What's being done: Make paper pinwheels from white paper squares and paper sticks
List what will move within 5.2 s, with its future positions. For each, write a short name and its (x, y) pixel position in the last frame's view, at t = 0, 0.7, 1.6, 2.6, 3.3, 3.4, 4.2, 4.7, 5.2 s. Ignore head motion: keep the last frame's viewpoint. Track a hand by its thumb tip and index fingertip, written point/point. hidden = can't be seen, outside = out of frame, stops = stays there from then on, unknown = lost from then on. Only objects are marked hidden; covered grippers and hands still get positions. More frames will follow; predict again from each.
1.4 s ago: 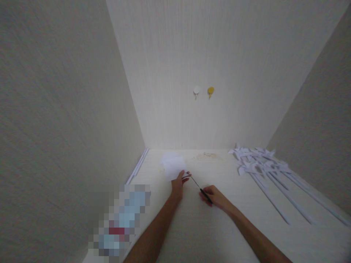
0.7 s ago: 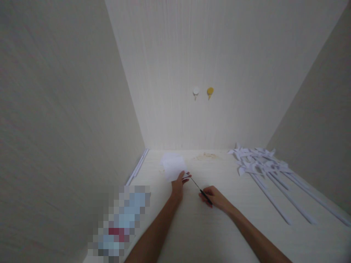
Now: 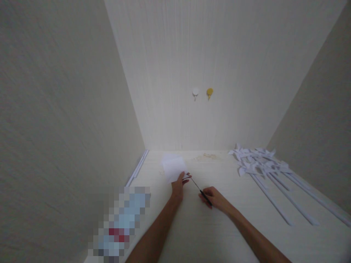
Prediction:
black-handled scissors: (201, 191) (201, 192) (201, 192) (201, 191) (201, 192) (201, 192) (201, 192) (200, 191) (213, 177)
white paper square with slits: (174, 169) (175, 169) (175, 169) (175, 170) (175, 170) (175, 170) (175, 170) (174, 169) (188, 171)
left hand: (185, 172)/(184, 171) (185, 172)/(185, 171) (185, 172)/(184, 171) (185, 172)/(185, 171) (184, 172)/(184, 171) (184, 172)/(184, 171) (184, 172)/(184, 171) (184, 172)/(184, 171) (195, 177)/(194, 177)
right hand: (197, 194)/(205, 203) (197, 194)/(206, 203) (197, 194)/(205, 203) (197, 194)/(206, 203) (198, 194)/(206, 203) (197, 195)/(206, 203) (198, 194)/(205, 203) (198, 195)/(207, 203) (203, 182)/(205, 184)

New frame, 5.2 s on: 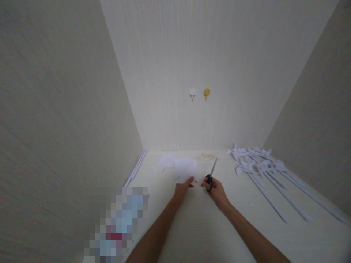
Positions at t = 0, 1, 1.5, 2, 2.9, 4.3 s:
black-handled scissors: (211, 177) (218, 173) (216, 174) (217, 174) (209, 177) (207, 180)
white paper square with slits: (186, 171) (200, 178) (198, 182) (197, 180) (192, 175) (190, 174)
left hand: (193, 177)/(192, 177) (194, 181)/(194, 179) (199, 189)/(198, 178) (197, 185)/(196, 175) (196, 179)/(196, 182) (195, 178)/(194, 182)
right hand: (201, 182)/(203, 184) (209, 178)/(211, 177) (208, 179)/(210, 178) (208, 178)/(210, 178) (200, 184)/(204, 186) (197, 189)/(201, 185)

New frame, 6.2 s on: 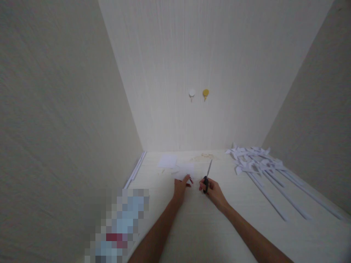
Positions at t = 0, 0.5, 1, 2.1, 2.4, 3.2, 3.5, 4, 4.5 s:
black-handled scissors: (207, 178) (200, 185) (196, 190) (197, 190) (197, 190) (197, 191) (200, 183) (214, 175) (216, 174)
white paper square with slits: (185, 173) (176, 172) (174, 172) (175, 173) (176, 173) (175, 172) (175, 172) (195, 176) (200, 176)
left hand: (190, 175)/(190, 177) (182, 172)/(182, 173) stops
right hand: (200, 183)/(200, 184) (196, 193)/(199, 192) (194, 194)/(204, 198) (194, 193)/(202, 199) (194, 192)/(201, 200) (194, 194)/(202, 200) (196, 188)/(202, 192) (205, 180)/(208, 181) (207, 179)/(211, 180)

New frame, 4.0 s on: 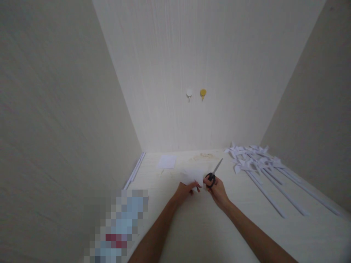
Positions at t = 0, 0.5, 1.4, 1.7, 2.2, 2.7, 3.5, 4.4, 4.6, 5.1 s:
black-handled scissors: (213, 175) (215, 173) (215, 173) (213, 174) (216, 173) (215, 173) (206, 178) stops
white paper square with slits: (194, 176) (199, 176) (201, 179) (201, 185) (202, 187) (201, 187) (190, 173) stops
left hand: (197, 183)/(199, 186) (194, 181)/(202, 186) (187, 175)/(199, 190) (189, 177)/(205, 190) (192, 183)/(202, 184) (201, 194)/(202, 186) (194, 178)/(192, 176) (194, 178)/(191, 179) stops
right hand: (204, 179)/(207, 181) (206, 179)/(210, 180) (210, 180)/(212, 178) (208, 182)/(211, 180) (211, 180)/(212, 179) (210, 179)/(211, 180) (197, 186)/(201, 185) stops

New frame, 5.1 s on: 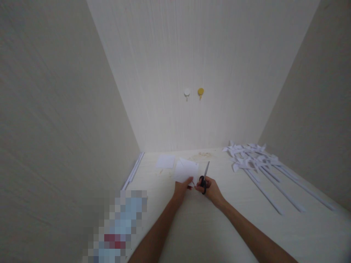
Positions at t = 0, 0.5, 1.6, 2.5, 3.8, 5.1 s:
black-handled scissors: (205, 178) (205, 178) (205, 178) (205, 177) (206, 176) (194, 190)
white paper square with slits: (186, 172) (187, 172) (187, 172) (188, 172) (190, 173) (170, 171)
left hand: (192, 177)/(191, 180) (193, 177)/(191, 180) (193, 177)/(191, 181) (193, 178)/(191, 179) (196, 180)/(194, 182) (177, 171)/(177, 171)
right hand: (194, 188)/(199, 185) (195, 188)/(199, 185) (195, 188)/(199, 185) (195, 187)/(200, 184) (197, 185)/(202, 184) (192, 193)/(200, 199)

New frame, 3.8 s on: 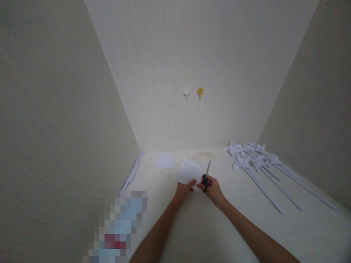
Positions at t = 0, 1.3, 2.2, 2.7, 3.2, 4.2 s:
black-handled scissors: (206, 176) (194, 190) (194, 189) (195, 189) (195, 189) (199, 192)
white paper square with slits: (190, 173) (170, 171) (168, 169) (169, 169) (169, 169) (173, 169)
left hand: (196, 180)/(194, 182) (177, 171)/(177, 171) (178, 171)/(177, 171) (178, 170)/(178, 171) (178, 170)/(178, 170) (182, 172)/(182, 172)
right hand: (197, 184)/(203, 184) (192, 193)/(201, 199) (192, 193)/(201, 198) (193, 192)/(201, 198) (193, 192)/(201, 199) (195, 195)/(204, 205)

